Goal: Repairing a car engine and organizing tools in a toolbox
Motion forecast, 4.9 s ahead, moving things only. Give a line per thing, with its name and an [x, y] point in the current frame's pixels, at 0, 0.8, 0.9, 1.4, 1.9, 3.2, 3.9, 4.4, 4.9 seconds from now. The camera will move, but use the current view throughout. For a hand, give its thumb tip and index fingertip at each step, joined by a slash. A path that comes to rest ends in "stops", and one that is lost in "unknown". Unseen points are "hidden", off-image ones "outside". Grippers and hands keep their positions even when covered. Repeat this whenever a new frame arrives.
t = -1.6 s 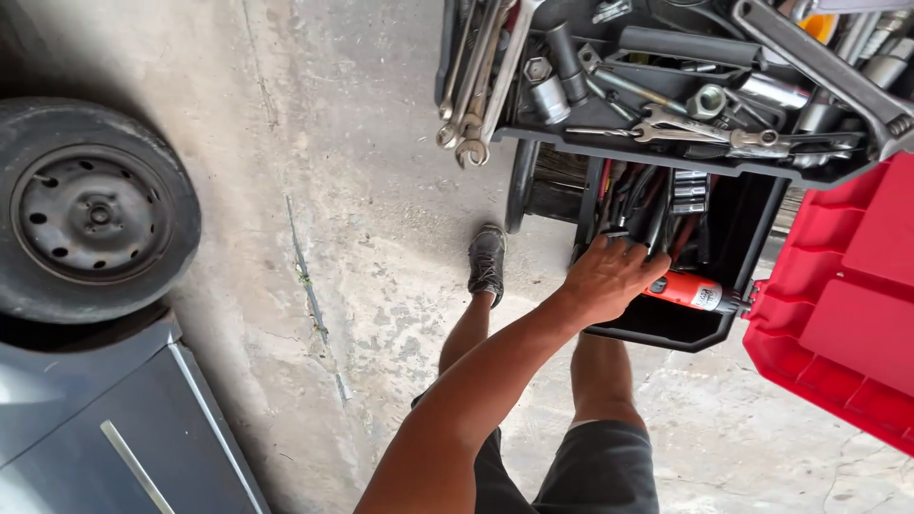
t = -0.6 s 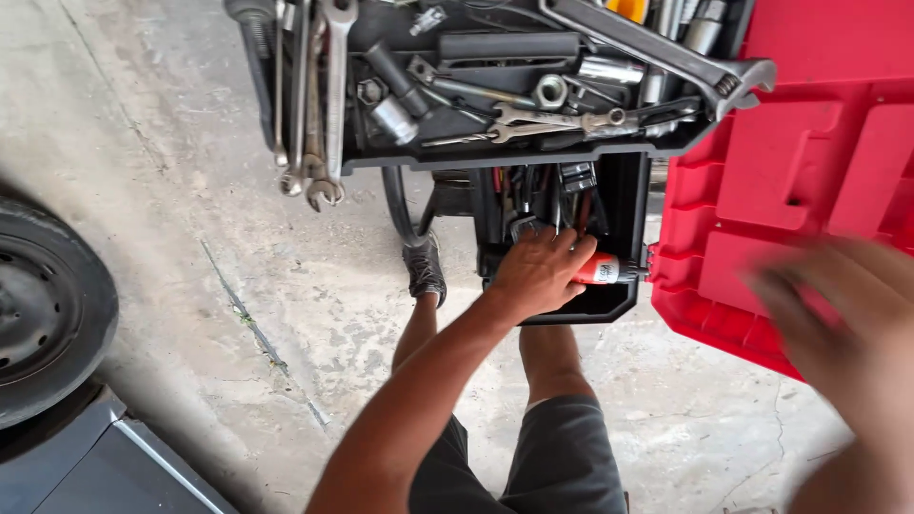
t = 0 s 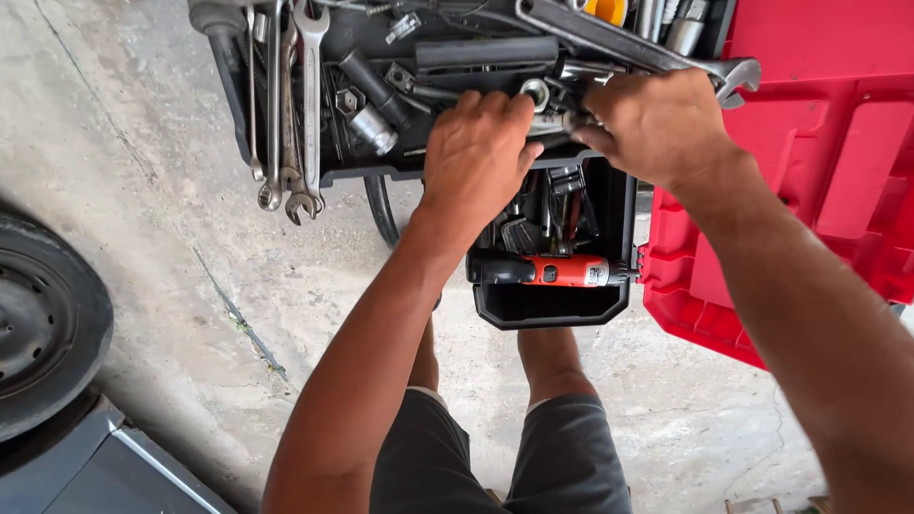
large dark adjustable wrench: [636, 46] [636, 46] [636, 46] [636, 46] [636, 46] [666, 52] [547, 149] stops
shiny combination wrench: hidden hidden hidden hidden outside outside outside [560, 82] [553, 112]
steel pliers with dark handles: [574, 123] [587, 127] [584, 121] [601, 91] [614, 121] [614, 121] hidden hidden hidden
left hand: [535, 149]/[514, 116] [412, 117]/[442, 97] [413, 120]/[441, 106] [538, 137]/[541, 152] [522, 145]/[524, 158] [599, 37]/outside [591, 58]/outside [521, 81]/[532, 77] [537, 181]/[529, 150]
right hand: [576, 130]/[614, 113] [606, 134]/[619, 121] [608, 112]/[627, 115] [623, 89]/[638, 72] [685, 135]/[667, 119] [683, 97]/[705, 38] [578, 152]/[577, 124] [680, 83]/[686, 69] [598, 48]/outside

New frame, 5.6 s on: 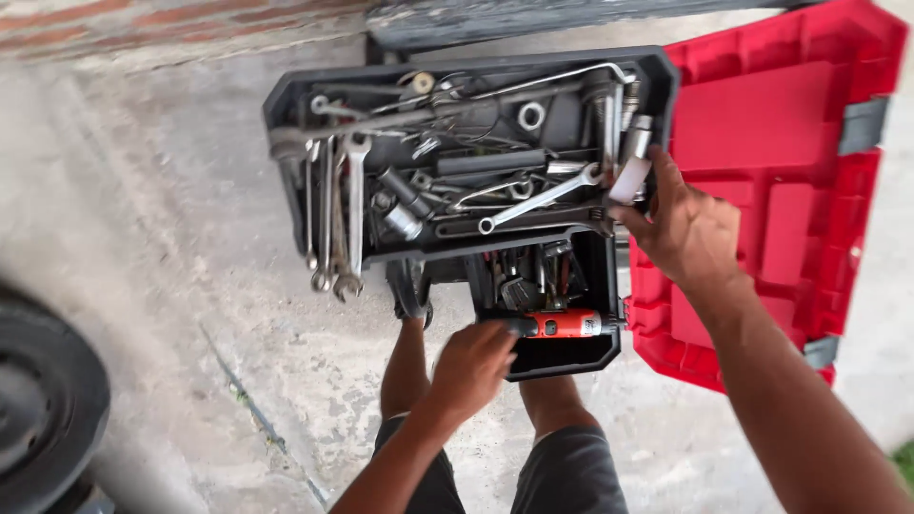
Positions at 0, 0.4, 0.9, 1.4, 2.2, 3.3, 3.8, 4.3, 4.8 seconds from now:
yellow and white tape roll: [630, 180] [614, 148] [607, 144] stops
long ratchet handle: [400, 120] [400, 120] [400, 120] [400, 120] [403, 137] [394, 144] [408, 152] [415, 151] [373, 119]
long bent chrome socket wrench: [536, 83] [536, 83] [536, 83] [536, 83] hidden hidden hidden hidden [517, 97]
left hand: [510, 355]/[514, 339] [439, 364]/[435, 356] [457, 339]/[457, 330] [435, 348]/[439, 346] [377, 151]/[371, 128] [362, 205]/[366, 213] [383, 225]/[380, 223] [376, 185]/[375, 164] [352, 142]/[351, 97]
right hand: [611, 213]/[651, 158] [618, 166]/[673, 122] [467, 307]/[465, 282] [462, 129]/[460, 127] [474, 129]/[470, 118] [454, 201]/[432, 169] [464, 194]/[444, 185] [464, 202]/[438, 177] [482, 165]/[494, 108]

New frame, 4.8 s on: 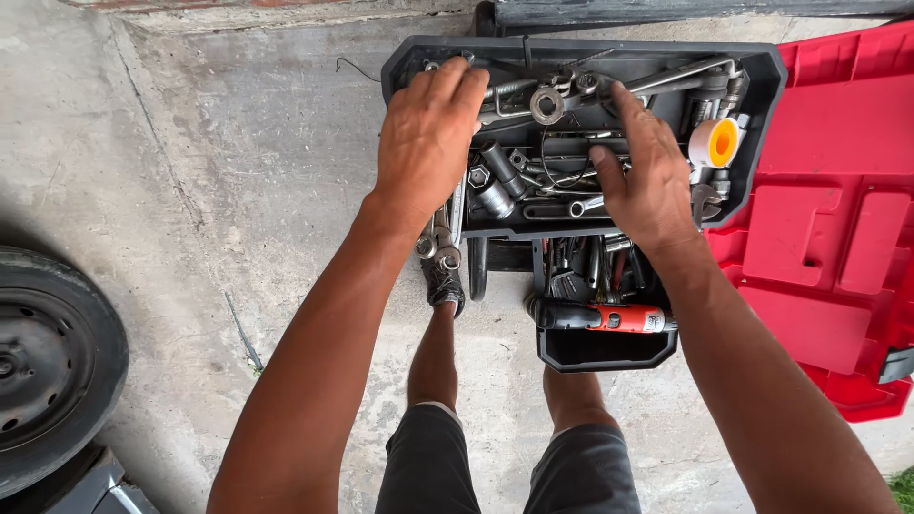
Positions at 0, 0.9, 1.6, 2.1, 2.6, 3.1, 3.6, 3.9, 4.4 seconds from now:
small double open-end wrench: hidden hidden hidden hidden [578, 168] [564, 172] [561, 174] [614, 182] [622, 422]
long ratchet handle: [511, 89] [518, 108] stops
long bent chrome socket wrench: [671, 77] [651, 84] stops
left hand: [463, 114]/[475, 67] [443, 321]/[436, 305] [468, 298]/[458, 269] [476, 282]/[469, 256] [475, 282]/[471, 259] [478, 284]/[471, 260] [485, 315]/[476, 286] [509, 339]/[509, 318] [540, 454]/[548, 399]
right hand: [599, 147]/[623, 89] [637, 305]/[631, 283] [539, 323]/[548, 295] [578, 277]/[580, 272] [594, 203]/[599, 188] [593, 169]/[597, 177] [602, 171]/[594, 177] [614, 182]/[628, 196] [651, 405]/[613, 387]

